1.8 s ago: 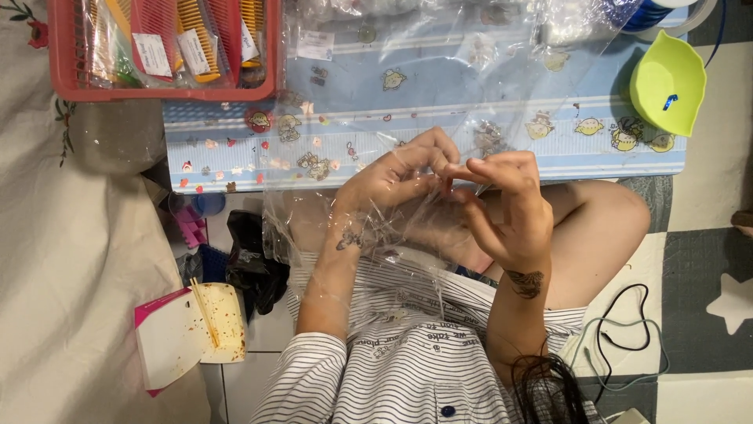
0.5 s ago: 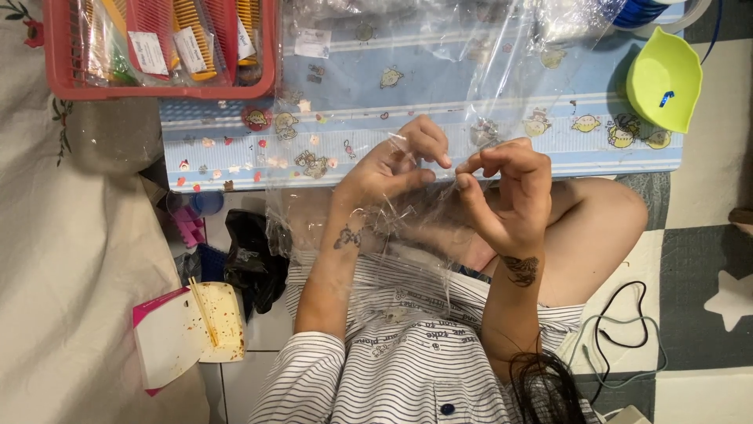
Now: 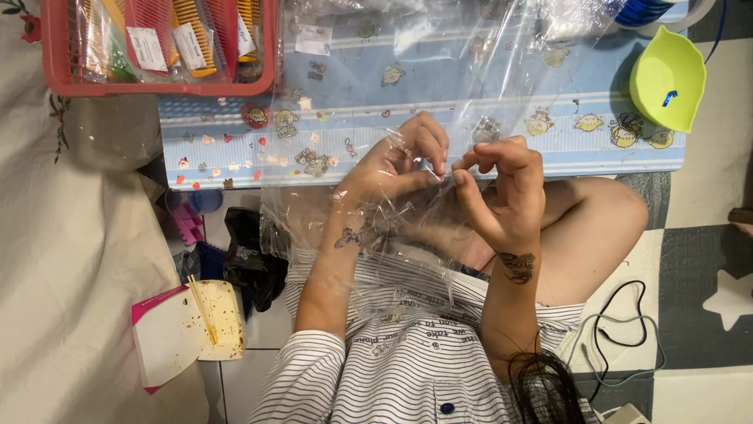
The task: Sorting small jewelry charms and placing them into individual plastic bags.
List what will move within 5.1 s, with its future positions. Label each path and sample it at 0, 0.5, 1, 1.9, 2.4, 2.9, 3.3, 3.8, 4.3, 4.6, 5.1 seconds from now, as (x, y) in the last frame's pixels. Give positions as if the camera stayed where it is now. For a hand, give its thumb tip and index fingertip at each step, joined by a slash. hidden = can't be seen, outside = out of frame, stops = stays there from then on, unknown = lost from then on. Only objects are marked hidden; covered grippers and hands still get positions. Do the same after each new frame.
left hand: (443, 183)/(443, 171) (449, 172)/(448, 165) (442, 164)/(443, 153) (443, 168)/(449, 160) (446, 170)/(450, 162) (443, 164)/(448, 156) (438, 173)/(444, 159) (446, 166)/(454, 153) (452, 179)/(459, 170) (451, 184)/(458, 180) (448, 177)/(460, 178)
right hand: (457, 173)/(479, 151) (462, 170)/(481, 172) (461, 170)/(481, 151) (453, 170)/(474, 145) (454, 172)/(480, 138) (451, 170)/(462, 149) (444, 175)/(457, 163) (458, 169)/(472, 146) (463, 186)/(477, 161) (463, 188)/(471, 166) (459, 184)/(466, 168)

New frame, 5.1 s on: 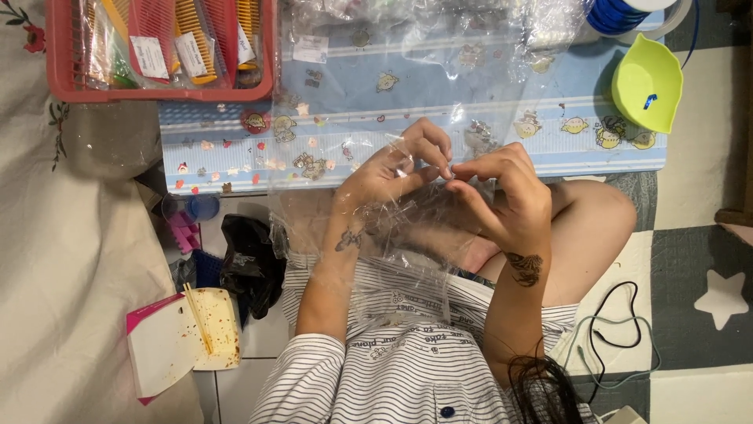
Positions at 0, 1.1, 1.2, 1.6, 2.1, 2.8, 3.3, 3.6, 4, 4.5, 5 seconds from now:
large clear plastic bag: (394, 155) (385, 147) (386, 146) (384, 140) (391, 142) (392, 149) (385, 145) (380, 145) (379, 144) (383, 145) (386, 145)
left hand: (439, 175)/(451, 175) (386, 148)/(387, 130) (380, 148)/(384, 140) (375, 145)/(393, 145) (336, 110)/(378, 95) (351, 120)/(393, 115) (365, 134)/(375, 158) (366, 134)/(374, 160) stops
right hand: (450, 181)/(456, 165) (448, 184)/(467, 155) (439, 178)/(448, 158) (417, 157)/(419, 142) (382, 224)/(376, 207) (423, 206)/(418, 188) (410, 186)/(408, 165) (392, 173)/(394, 156) (393, 163)/(397, 159) (388, 162)/(390, 160) (392, 172)/(398, 130)

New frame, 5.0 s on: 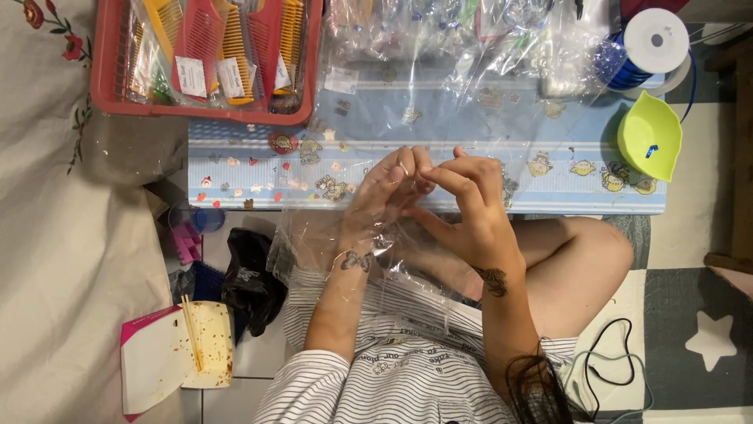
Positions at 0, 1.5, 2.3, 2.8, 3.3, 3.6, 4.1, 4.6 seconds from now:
left hand: (400, 170)/(402, 186) (409, 176)/(410, 160) (405, 172)/(403, 156) (397, 164)/(403, 153) (384, 153)/(419, 126) (384, 147)/(417, 125) (393, 150)/(419, 137) (389, 140)/(419, 131)
right hand: (414, 202)/(427, 164) (423, 196)/(422, 181) (427, 190)/(426, 182) (424, 191)/(423, 190) (397, 244)/(396, 208) (471, 244)/(472, 217) (672, 202)/(684, 187) (526, 200)/(527, 171)

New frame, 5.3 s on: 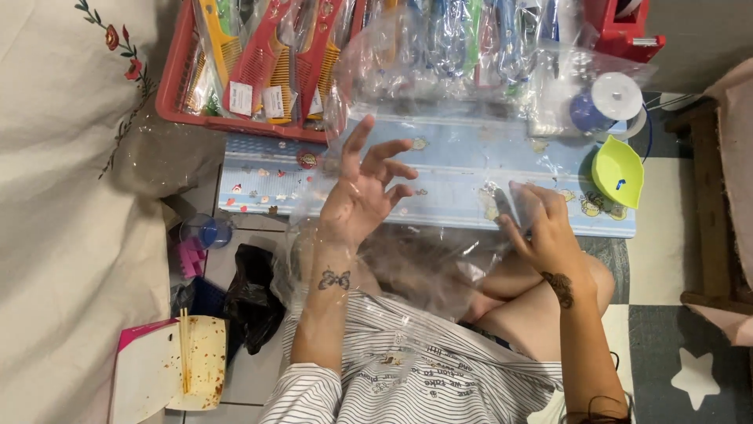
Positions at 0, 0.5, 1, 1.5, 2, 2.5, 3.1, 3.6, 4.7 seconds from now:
large clear plastic bag: (412, 188) (435, 189) (447, 191) (442, 200) (439, 203) stops
left hand: (366, 179)/(369, 119) (416, 146)/(404, 101) (453, 123)/(439, 80) (469, 137)/(462, 104) (468, 141)/(460, 109) (473, 142)/(464, 112) (466, 142)/(461, 118) stops
right hand: (504, 222)/(513, 188) (503, 220)/(507, 196) (691, 54)/(687, 47) (638, 20)/(659, 39) (649, 24)/(644, 18) (652, 32)/(649, 25) (639, 75)/(658, 55) (662, 47)/(660, 39) (640, 59)/(662, 68)

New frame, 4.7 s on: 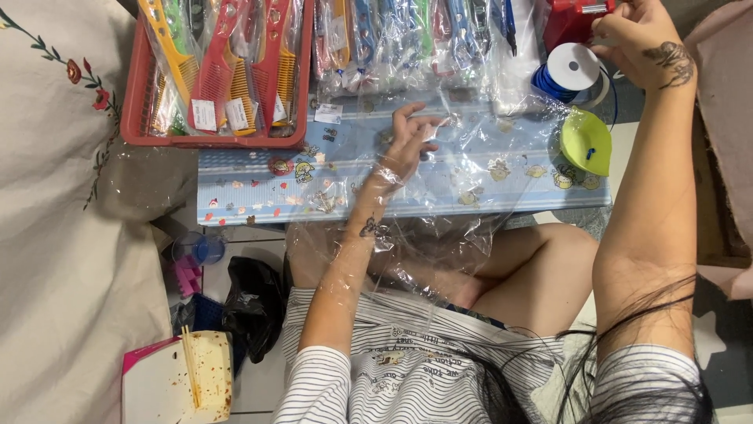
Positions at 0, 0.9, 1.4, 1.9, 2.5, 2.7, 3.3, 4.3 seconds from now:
large clear plastic bag: (412, 194) (413, 193) (408, 190) (397, 179) (387, 185) (377, 189) stops
left hand: (428, 126)/(422, 109) (431, 124)/(425, 105) (429, 127)/(435, 117) (410, 148)/(413, 131) (301, 268)/(313, 257) (282, 292)/(286, 266) (283, 319)/(292, 315) (423, 265)/(430, 261)

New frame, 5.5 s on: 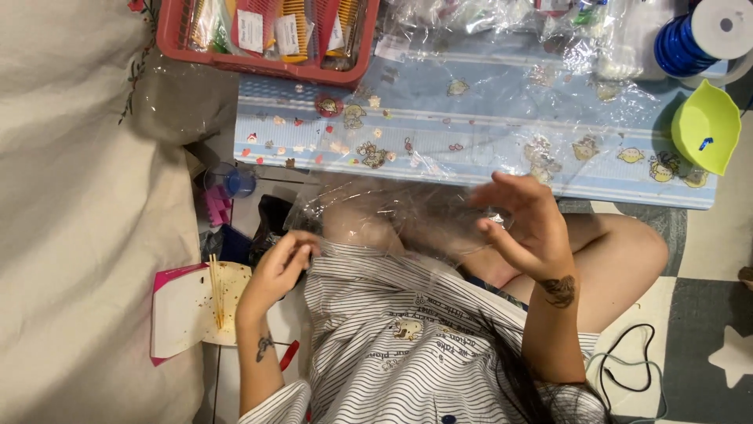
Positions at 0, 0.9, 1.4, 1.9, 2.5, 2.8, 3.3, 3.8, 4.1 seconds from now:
large clear plastic bag: (441, 159) (435, 159) (444, 160) (442, 154) (437, 148) (435, 139) (426, 138) (430, 140) (446, 140)
left hand: (303, 245)/(316, 236) (367, 193)/(354, 133) (366, 126)/(387, 86) (358, 117)/(380, 75) (365, 116)/(397, 77) (369, 116)/(393, 78) (368, 125)/(388, 81) (396, 170)/(424, 117) (419, 195)/(447, 142)
right hand: (482, 220)/(497, 171) (483, 166)/(509, 115) (495, 170)/(518, 125) (494, 172)/(513, 127) (475, 164)/(489, 113) (447, 106)/(443, 71) (456, 128)/(460, 95) (514, 227)/(505, 174) (549, 260)/(522, 194)

